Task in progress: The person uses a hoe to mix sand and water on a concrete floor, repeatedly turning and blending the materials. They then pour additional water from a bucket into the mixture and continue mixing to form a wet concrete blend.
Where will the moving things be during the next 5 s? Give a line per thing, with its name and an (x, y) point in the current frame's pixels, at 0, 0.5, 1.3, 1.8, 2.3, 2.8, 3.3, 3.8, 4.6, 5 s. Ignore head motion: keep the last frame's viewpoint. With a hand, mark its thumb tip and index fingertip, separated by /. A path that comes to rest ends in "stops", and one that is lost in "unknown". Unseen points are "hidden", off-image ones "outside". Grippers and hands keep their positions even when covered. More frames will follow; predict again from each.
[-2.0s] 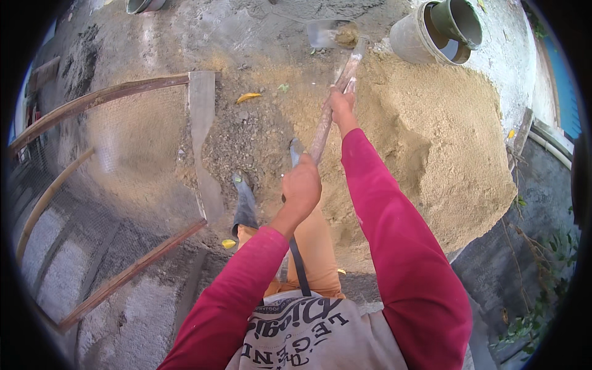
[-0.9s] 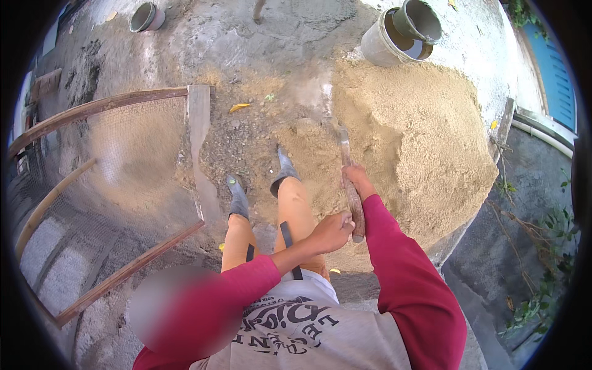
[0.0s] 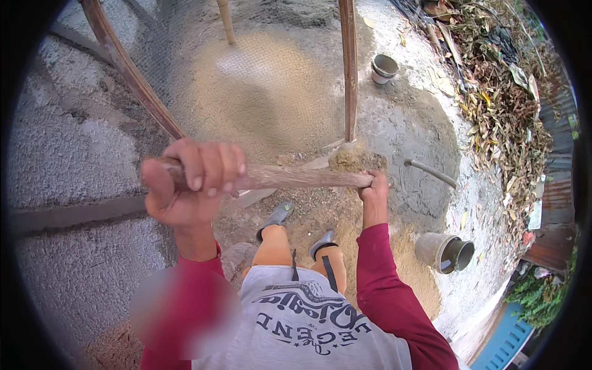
wooden-handled hoe: (310, 178) (296, 137) (355, 262) (380, 223) (357, 258) (385, 291) (389, 240) (223, 108) (327, 275) (352, 252)
left hand: (146, 182)/(193, 197) (135, 206)/(148, 196) (305, 275)/(305, 269) (361, 249)/(361, 242) (345, 294)/(341, 287) (392, 312)/(391, 308) (422, 219)/(411, 233) (84, 255)/(94, 225) (275, 275)/(268, 263) (319, 277)/(319, 269)
right hand: (368, 171)/(368, 172) (381, 98)/(382, 91) (368, 251)/(368, 255) (377, 217)/(384, 218) (345, 256)/(346, 259) (374, 290)/(370, 291) (391, 249)/(389, 249) (306, 63)/(307, 63) (355, 272)/(356, 274) (358, 241)/(358, 244)

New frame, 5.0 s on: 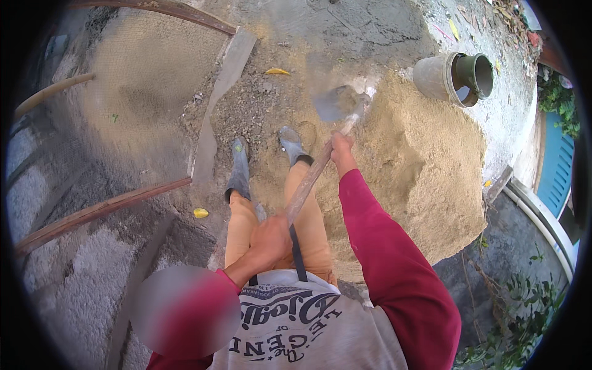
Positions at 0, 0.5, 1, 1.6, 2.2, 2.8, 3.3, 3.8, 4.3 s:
wooden-handled hoe: (324, 157) (331, 138) (359, 190) (350, 173) (34, 268) (214, 197) (326, 188) (368, 125) (365, 186)
left hand: (283, 233)/(279, 221) (342, 217)/(331, 207) (361, 262)/(358, 248) (317, 280)/(303, 281) (107, 356)/(102, 345) (125, 240)/(132, 245) (249, 261)/(248, 249) (357, 193)/(353, 180) (362, 248)/(355, 244)
right hand: (332, 130)/(336, 132) (325, 144)/(336, 133) (352, 189)/(354, 186) (374, 150)/(374, 152) unknown

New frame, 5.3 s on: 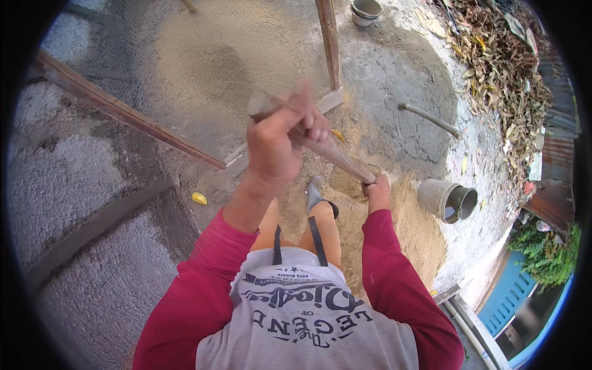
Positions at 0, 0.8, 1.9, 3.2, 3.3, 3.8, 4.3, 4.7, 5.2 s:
wooden-handled hoe: (338, 157) (277, 161) (358, 250) (391, 227) (389, 223) (374, 213) (382, 214) (374, 212) (410, 172)
left hand: (286, 89)/(301, 130) (146, 159)/(152, 167) (392, 203)/(378, 190) (465, 221)/(466, 213) (464, 226)/(465, 218) (447, 236)/(452, 228) (408, 211)/(409, 207) (398, 80)/(392, 75) (380, 62)/(374, 63)
right hand: (373, 172)/(371, 171) (358, 137)/(357, 140) (356, 266)/(350, 266) (321, 256)/(317, 250) (310, 247)/(307, 241) (321, 206)/(319, 205) (366, 206)/(365, 206) (371, 221)/(370, 221) (412, 187)/(407, 187)

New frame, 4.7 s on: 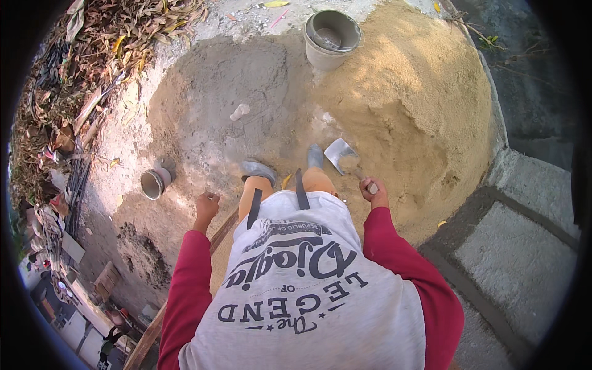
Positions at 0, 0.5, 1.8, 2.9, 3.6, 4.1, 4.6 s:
wooden-handled hoe: (359, 174) (311, 163) (114, 218) (139, 280) (106, 260) (93, 265) (83, 262)
left hand: (218, 196)/(215, 200) (209, 211)/(212, 213) (121, 197)/(123, 200) (151, 277)/(149, 277) (119, 266)/(117, 265) (100, 263)/(99, 262) (88, 258)/(88, 257)
right hand: (368, 177)/(368, 179) (327, 166)/(328, 170) (122, 198)/(122, 194) (112, 243)/(112, 248) (85, 233)/(85, 234) (72, 234)/(73, 236) (62, 237)/(65, 241)

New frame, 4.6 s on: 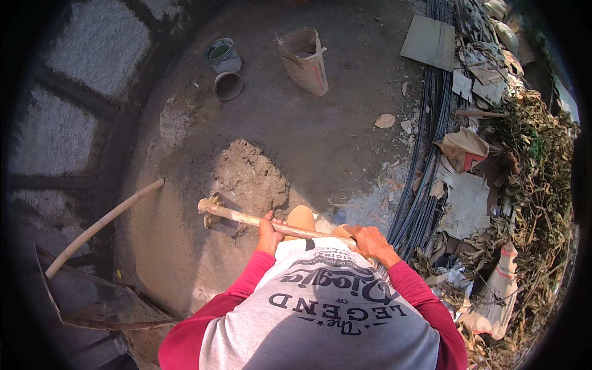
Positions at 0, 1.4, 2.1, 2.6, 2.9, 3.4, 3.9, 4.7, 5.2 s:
wooden-handled hoe: (259, 222) (260, 133) (218, 143) (210, 151) (208, 150) (211, 174) (200, 159) stops
left hand: (270, 210)/(271, 214) (267, 140)/(270, 142) (231, 153)/(232, 154) (222, 150)/(221, 151) (213, 151)/(219, 152) (207, 175)/(206, 181) (181, 159)/(185, 157) (182, 159)/(185, 160) (186, 162)/(190, 165)
right hand: (354, 246)/(348, 227) (281, 72)/(280, 76) (234, 93)/(234, 92) (239, 55)/(242, 55) (233, 39)/(235, 40) (231, 49)/(233, 50) (232, 60)/(235, 59) (228, 54)/(227, 55) (226, 44)/(227, 47)

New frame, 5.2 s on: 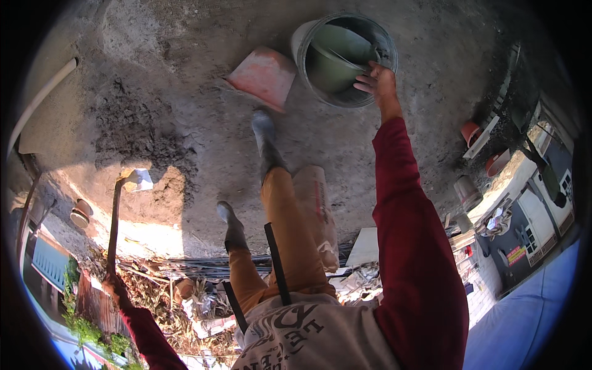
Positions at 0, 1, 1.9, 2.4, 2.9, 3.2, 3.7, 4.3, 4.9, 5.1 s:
wooden-handled hoe: (114, 222) (118, 228) (129, 256) (130, 265) (130, 261) (127, 253) (130, 235) (128, 241) (129, 233) (130, 241)
small green plastic bucket: (340, 55) (347, 54) (120, 210) (71, 255) (61, 189) (317, 40) (358, 46) (345, 58) stops
cement-stained red bucket: (263, 79) (263, 79) (263, 79) (263, 79) (263, 79) (263, 79) (263, 79) (260, 81) (247, 95) (248, 93)
left hand: (110, 268)/(115, 276) (121, 275)/(116, 273) (139, 264)/(143, 263) (141, 270)/(142, 267) (137, 270)/(140, 268) (136, 267)/(143, 268) (140, 266)/(146, 268) (139, 282)/(145, 286) (138, 279)/(143, 278) (142, 286)/(145, 281)
right hand: (373, 70)/(368, 62) (369, 74)/(374, 74) (119, 229)/(115, 225) (85, 268)/(76, 270) (59, 222)/(55, 220) (329, 74)/(343, 68) (383, 94)/(393, 85) (248, 80)/(263, 77) (282, 66)/(284, 77) (266, 88)/(286, 95)

